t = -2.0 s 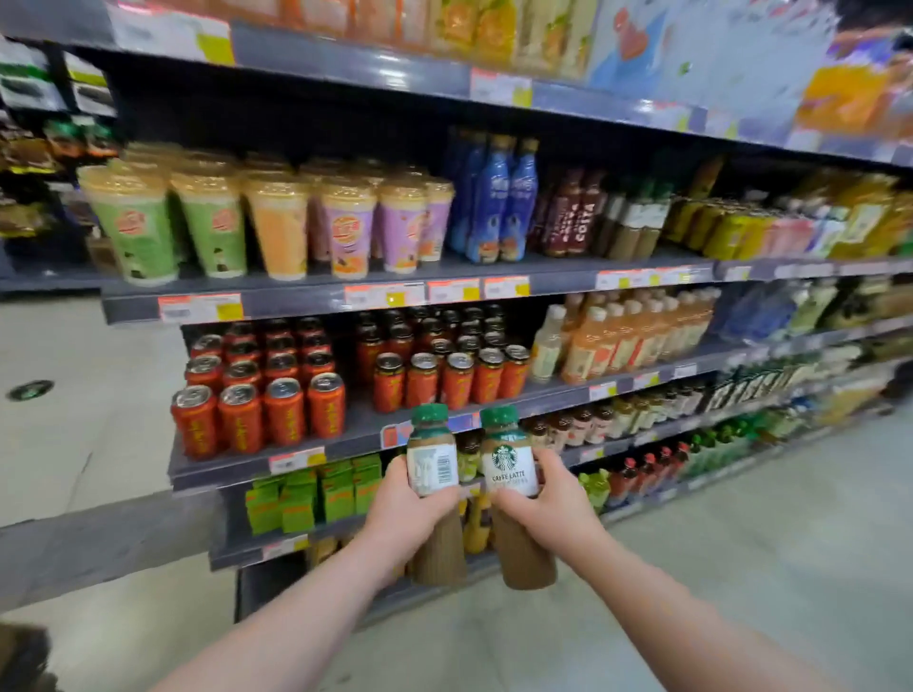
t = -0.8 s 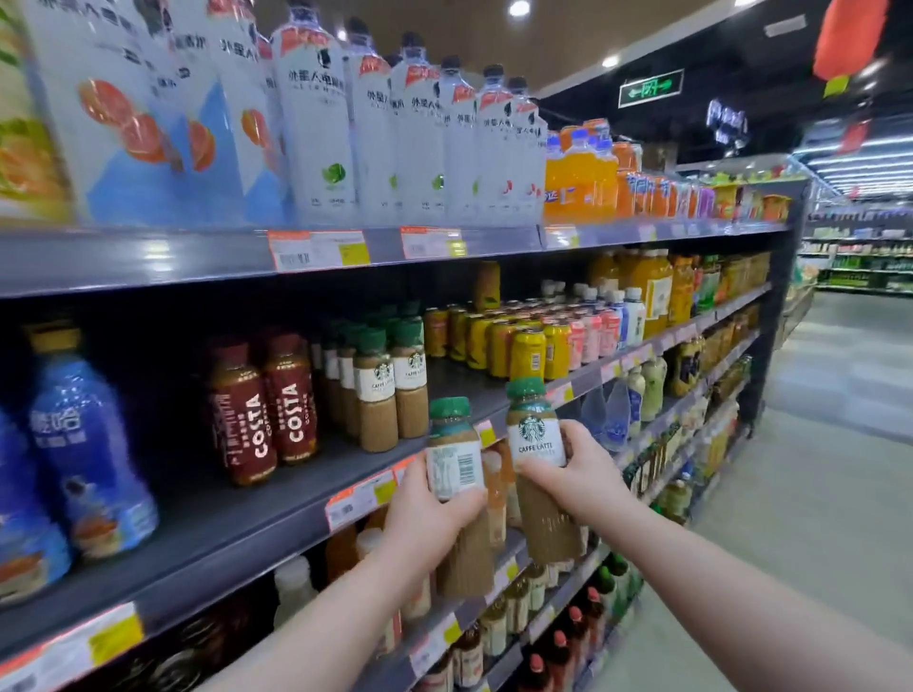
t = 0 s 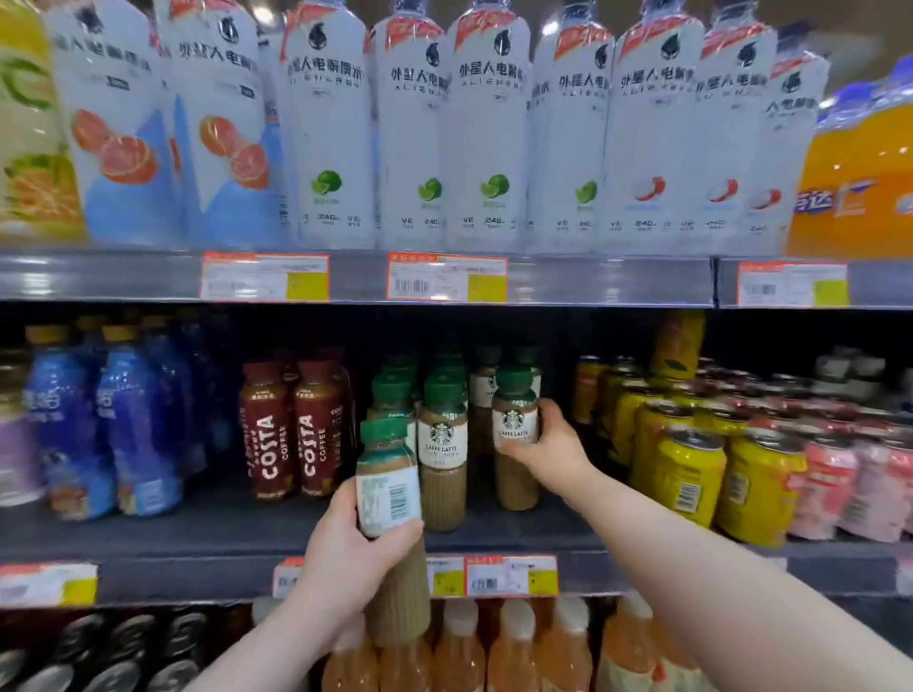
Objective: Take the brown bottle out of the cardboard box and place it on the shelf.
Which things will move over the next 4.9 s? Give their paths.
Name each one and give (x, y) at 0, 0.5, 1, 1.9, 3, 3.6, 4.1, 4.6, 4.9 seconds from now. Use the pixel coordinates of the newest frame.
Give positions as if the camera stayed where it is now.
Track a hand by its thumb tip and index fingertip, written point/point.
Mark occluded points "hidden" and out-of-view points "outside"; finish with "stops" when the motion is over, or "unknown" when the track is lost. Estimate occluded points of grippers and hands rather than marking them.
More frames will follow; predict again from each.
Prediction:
brown Starbucks latte bottle with green cap: (515, 439) (495, 433) (497, 432) (497, 432) (497, 432) (497, 432) hidden hidden hidden
brown Starbucks latte bottle with green cap: (391, 528) (445, 521) (583, 453) (551, 436) (546, 436) (492, 470) hidden hidden hidden
left hand: (419, 516)/(391, 473) (459, 512)/(436, 472) (602, 458)/(574, 421) (466, 407)/(456, 355) (468, 415)/(454, 343) (122, 600)/(99, 489) unknown
right hand: (497, 443)/(526, 403) (478, 436)/(507, 391) (554, 427)/(557, 400) (526, 462)/(544, 413) (525, 453)/(557, 408) (195, 580)/(215, 491) unknown

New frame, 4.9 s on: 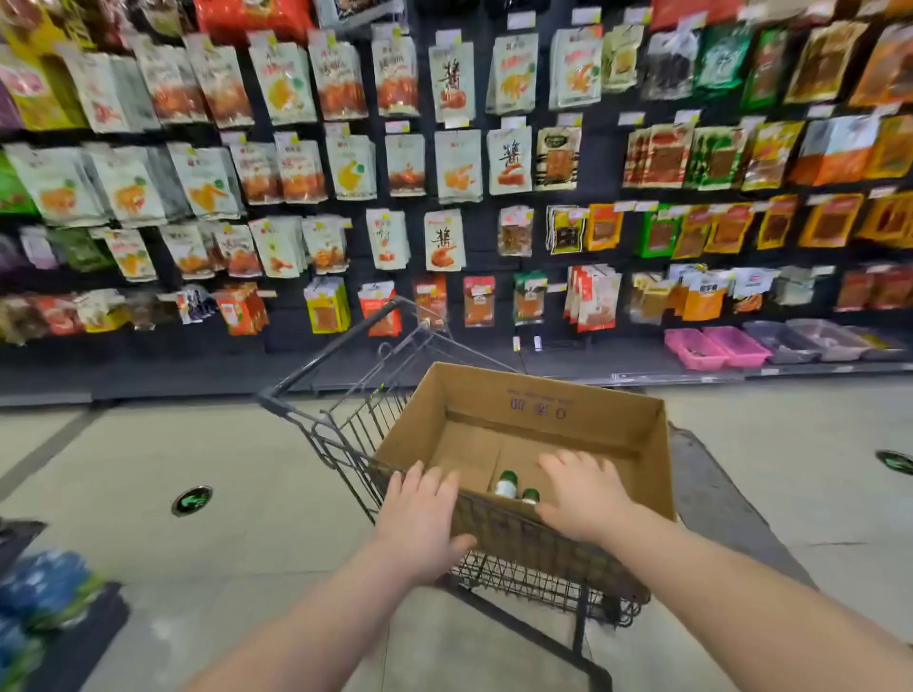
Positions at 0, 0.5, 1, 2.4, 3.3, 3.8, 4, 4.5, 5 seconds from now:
brown Starbucks latte bottle with green cap: (505, 489) (505, 489) (505, 489) (499, 486) (609, 476) outside hidden hidden hidden
brown Starbucks latte bottle with green cap: (529, 499) (529, 499) (529, 499) (546, 500) (636, 503) outside hidden hidden hidden
left hand: (477, 530)/(457, 459) (489, 473)/(475, 434) (494, 455)/(488, 438) (512, 484)/(496, 482) (622, 478)/(622, 462) outside unknown
right hand: (536, 500)/(535, 457) (549, 474)/(550, 445) (545, 471)/(552, 463) (531, 492)/(551, 493) (621, 484)/(664, 486) outside unknown

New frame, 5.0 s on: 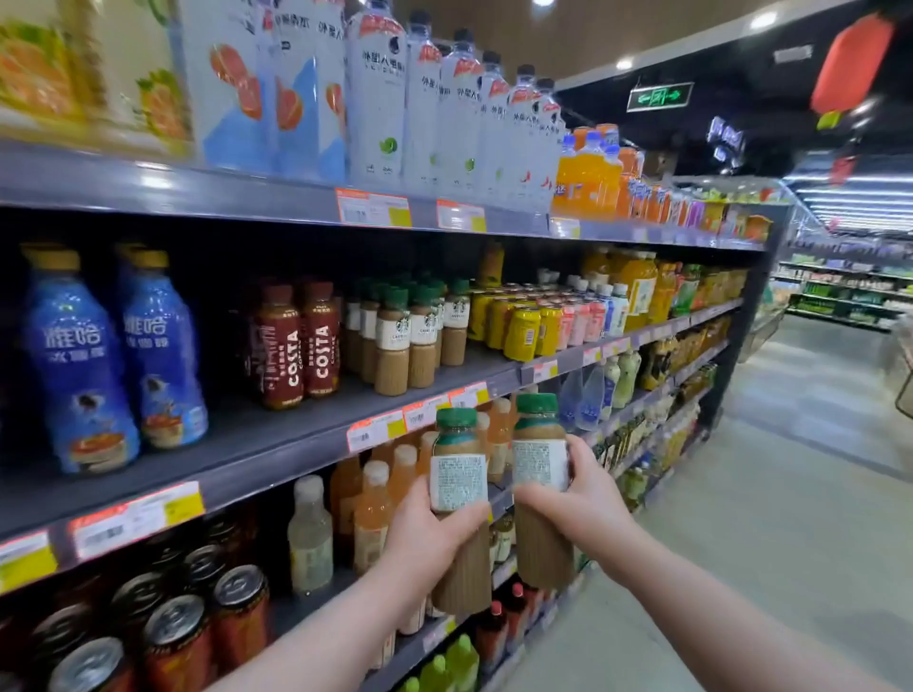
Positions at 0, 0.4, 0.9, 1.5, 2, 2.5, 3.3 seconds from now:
brown Starbucks latte bottle with green cap: (459, 511) (415, 429) (445, 384) (451, 362) (502, 324) (475, 329) (464, 333)
brown Starbucks latte bottle with green cap: (542, 489) (499, 347) (461, 326) (447, 331) (462, 325) stops
left hand: (494, 498)/(462, 470) (448, 414)/(420, 399) (474, 366)/(435, 363) (468, 355)/(451, 335) (524, 321)/(495, 300) (463, 313)/(449, 272) (459, 312)/(448, 272)
right hand: (514, 485)/(533, 448) (478, 353)/(496, 329) (442, 337)/(452, 312) (443, 347)/(450, 318) (494, 296)/(497, 282) (466, 306)/(471, 291) (466, 343)/(465, 320)

